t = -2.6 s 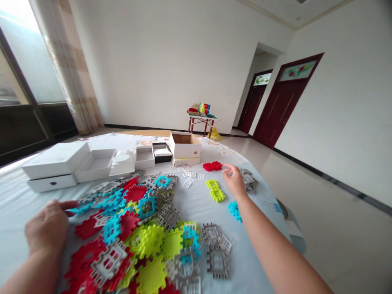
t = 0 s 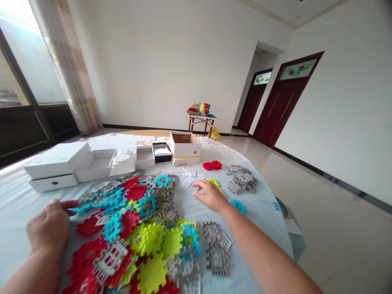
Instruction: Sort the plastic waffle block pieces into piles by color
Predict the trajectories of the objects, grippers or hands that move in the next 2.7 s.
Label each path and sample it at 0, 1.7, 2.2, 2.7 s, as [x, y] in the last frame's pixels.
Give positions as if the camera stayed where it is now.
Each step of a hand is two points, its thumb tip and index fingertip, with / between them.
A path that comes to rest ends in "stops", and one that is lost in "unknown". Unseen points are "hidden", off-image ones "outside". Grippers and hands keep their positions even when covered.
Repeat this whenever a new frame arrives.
gray waffle block piece: [168, 214] [226, 175] hidden hidden
right hand: [195, 194]/[193, 187] [225, 178]/[227, 171] [218, 179]/[218, 173] [174, 214]/[169, 207]

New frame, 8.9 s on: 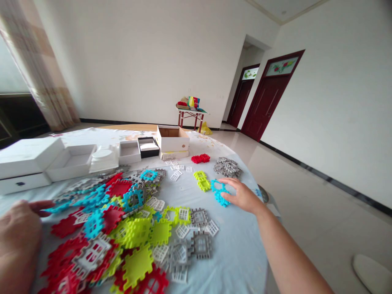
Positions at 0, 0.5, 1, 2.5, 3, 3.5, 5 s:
gray square waffle frame: [202, 245] [202, 245] hidden [178, 198] [179, 199] [181, 196] [191, 209]
gray waffle block piece: [199, 218] [199, 218] [189, 229] [177, 213] [186, 211] [188, 212] [191, 215]
right hand: [223, 194]/[219, 181] [210, 214]/[205, 194] [187, 272]/[179, 213] [181, 204]/[173, 195] [182, 199]/[176, 194] [181, 198]/[179, 189] [190, 204]/[185, 199]

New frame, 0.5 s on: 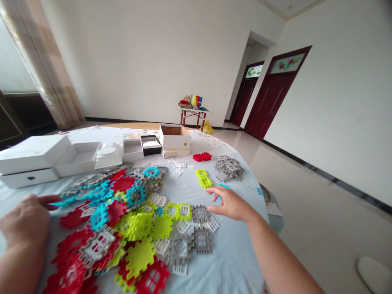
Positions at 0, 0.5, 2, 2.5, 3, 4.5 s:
gray square waffle frame: [202, 239] hidden [180, 194] [180, 195] [183, 193] [192, 206]
gray waffle block piece: [200, 214] [190, 225] [179, 209] [187, 207] [190, 208] [192, 211]
right hand: [211, 210]/[206, 191] [187, 264]/[180, 209] [182, 200]/[175, 192] [183, 196]/[178, 191] [183, 194]/[181, 185] [191, 200]/[186, 196]

